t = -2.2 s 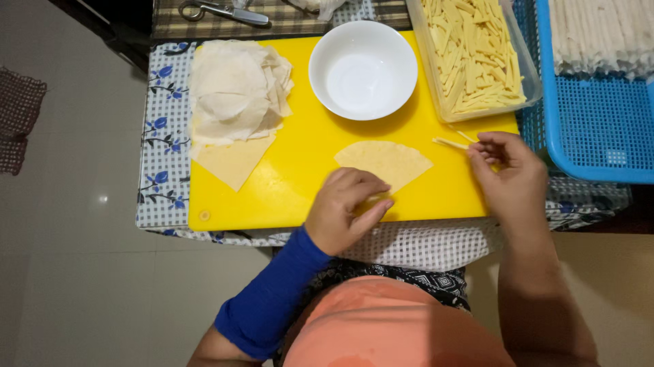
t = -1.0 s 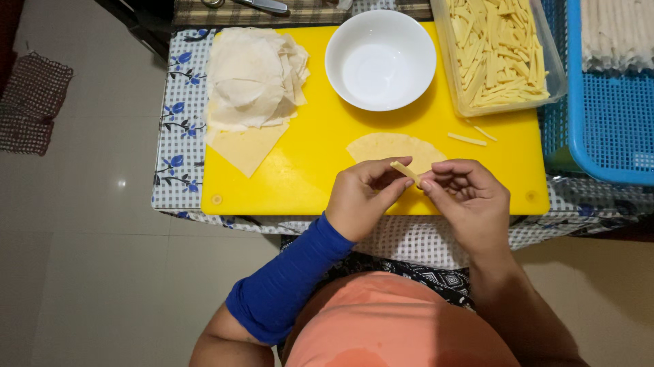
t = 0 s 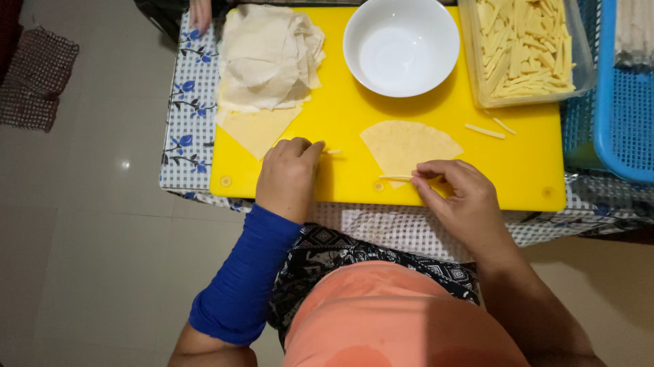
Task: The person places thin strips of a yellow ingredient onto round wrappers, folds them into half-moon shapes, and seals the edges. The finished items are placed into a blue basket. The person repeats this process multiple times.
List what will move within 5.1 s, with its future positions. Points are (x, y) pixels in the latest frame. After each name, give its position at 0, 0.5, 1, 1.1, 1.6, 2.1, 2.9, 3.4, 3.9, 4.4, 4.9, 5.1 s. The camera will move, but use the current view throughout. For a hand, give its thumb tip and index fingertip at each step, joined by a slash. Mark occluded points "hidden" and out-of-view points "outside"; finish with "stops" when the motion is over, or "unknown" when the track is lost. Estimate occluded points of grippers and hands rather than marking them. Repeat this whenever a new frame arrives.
thin yellow cheese strip: (396, 177) (402, 180) (404, 180) (411, 182) hidden hidden hidden hidden hidden hidden hidden hidden
left hand: (315, 164)/(322, 144) (384, 185)/(389, 177) (393, 187)/(398, 180) (394, 190)/(397, 185) (399, 192)/(402, 180) (396, 196)/(397, 190) (405, 189)/(401, 184) (404, 190)/(403, 180) (404, 210)/(414, 178) (427, 223)/(417, 171) (451, 218)/(432, 144) (451, 217)/(434, 140)
right hand: (417, 183)/(423, 168) (413, 191)/(417, 173) (411, 188)/(414, 176) (414, 194)/(417, 177) (414, 191)/(419, 182) (414, 191)/(420, 181) (413, 193)/(416, 181) (414, 190)/(418, 177) (417, 196)/(420, 177) (460, 189)/(463, 166) (456, 181)/(456, 169) (438, 180)/(441, 168)

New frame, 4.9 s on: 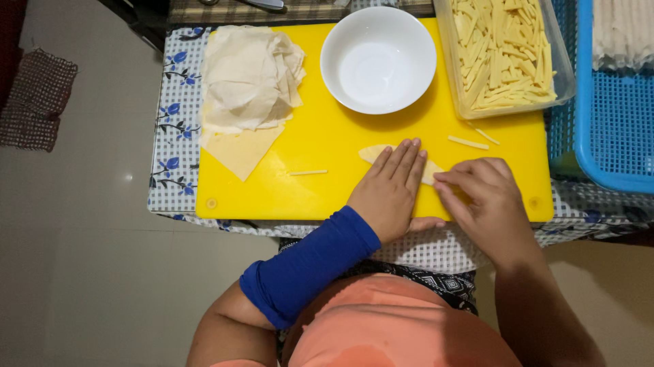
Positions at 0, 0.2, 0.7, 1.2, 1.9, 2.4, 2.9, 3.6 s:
fan-shaped spring roll wrapper: (403, 163) (398, 161) (389, 169) (398, 184) (392, 180) (393, 181) (398, 177) (424, 169)
left hand: (440, 224)/(418, 152) (439, 224)/(420, 148) (386, 210)/(390, 182) (394, 217)/(395, 181) (393, 212)/(390, 184) (384, 204)/(388, 183) (393, 211)/(396, 180) (449, 225)/(445, 135)
right hand: (442, 188)/(441, 177) (425, 188)/(427, 176) (396, 196)/(401, 189) (405, 132)/(413, 107) (392, 196)/(388, 146) (407, 259)/(404, 186) (391, 216)/(395, 145) (498, 234)/(481, 172)

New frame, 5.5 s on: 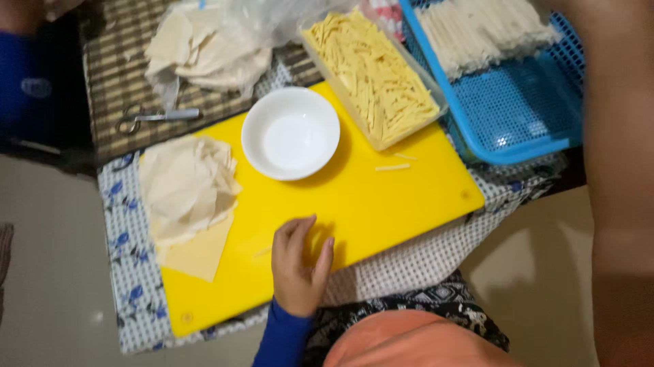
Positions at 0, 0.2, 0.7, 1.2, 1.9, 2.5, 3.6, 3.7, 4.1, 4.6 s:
fan-shaped spring roll wrapper: hidden hidden hidden hidden hidden (211, 167) (357, 194) (355, 194) (349, 195) (349, 195)
left hand: (327, 240)/(311, 216) (326, 239)/(309, 215) (326, 248)/(310, 224) (319, 245)/(308, 225) (223, 197)/(218, 188) (203, 157)/(200, 156) (363, 237)/(364, 221) (360, 240)/(359, 222) (329, 241)/(328, 224) (317, 238)/(317, 226)
right hand: (506, 17)/(525, 2) (501, 4)/outside outside (508, 89)/(510, 75) (496, 200)/(488, 183) (503, 218)/(497, 200) (412, 169)/(411, 156) (411, 165)/(410, 154) (410, 167)/(409, 153) (413, 161)/(412, 146)

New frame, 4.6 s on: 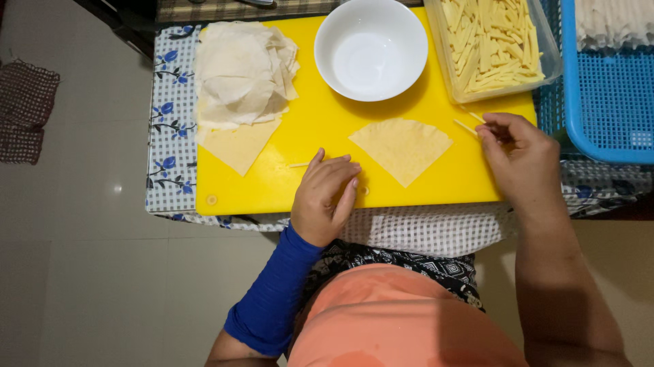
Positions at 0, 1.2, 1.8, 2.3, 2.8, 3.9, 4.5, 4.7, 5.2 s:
thin yellow cheese strip: (468, 128) (410, 178) (409, 180) (409, 181) (408, 181) hidden hidden (407, 171) hidden
left hand: (351, 182)/(356, 170) (395, 190)/(397, 177) (397, 190)/(395, 184) (393, 192)/(396, 184) (397, 189)/(396, 182) (395, 184)/(393, 176) (395, 179)/(394, 170) stops
right hand: (480, 135)/(486, 119) (422, 185)/(422, 169) (411, 187)/(415, 177) (411, 185)/(415, 175) (410, 190)/(410, 174) (405, 183)/(407, 170) (407, 179)/(406, 167) stops

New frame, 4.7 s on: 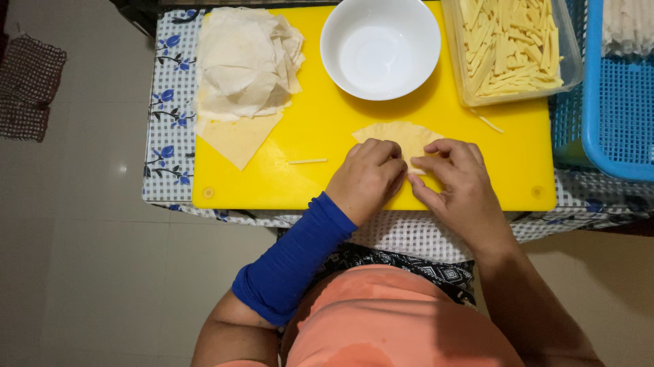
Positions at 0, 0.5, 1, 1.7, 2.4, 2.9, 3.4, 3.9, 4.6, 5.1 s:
fan-shaped spring roll wrapper: (404, 141) (405, 140) (404, 142) (408, 152) (410, 155) (410, 158) (415, 162) (415, 166) (393, 164) (392, 166)
left hand: (401, 178)/(400, 168) (401, 178)/(401, 167) (397, 175)/(402, 162) (424, 212)/(416, 167) (411, 198)/(419, 176) (406, 189)/(419, 170) (403, 188)/(408, 177) (400, 188)/(406, 178) (390, 212)/(402, 176) (398, 209)/(399, 175)
right hand: (414, 179)/(416, 164) (413, 177)/(415, 165) (413, 177)/(415, 165) (431, 193)/(435, 171) (434, 188)/(437, 173) (427, 190)/(431, 178) (421, 188)/(425, 176) (423, 188)/(424, 178) (409, 192)/(410, 185) (416, 199)/(419, 185)

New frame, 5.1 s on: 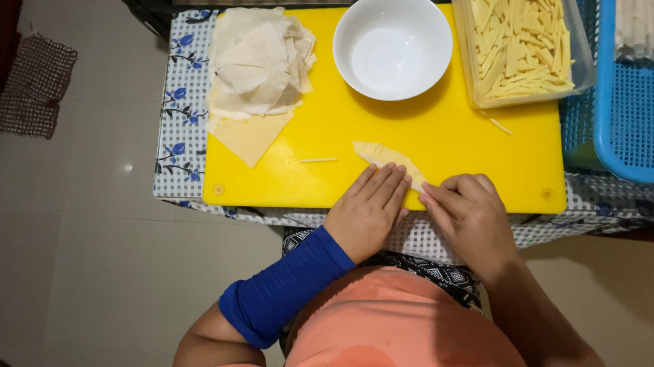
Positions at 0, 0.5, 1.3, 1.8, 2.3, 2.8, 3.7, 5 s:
fan-shaped spring roll wrapper: (399, 168) (403, 171) (403, 175) (401, 170) (399, 170) (397, 169) (413, 171) (408, 165)
left hand: (404, 211)/(405, 178) (410, 215)/(407, 174) (407, 215)/(409, 182) (402, 206)/(405, 180) (400, 201)/(404, 179) (398, 209)/(407, 182) (396, 186)/(401, 178) (387, 179)/(396, 165)
right hand: (423, 202)/(425, 188) (431, 206)/(435, 190) (353, 102)/(383, 78) (411, 226)/(404, 162) (417, 246)/(409, 170) (395, 212)/(381, 140) (421, 184)/(423, 174) (421, 176)/(418, 161)

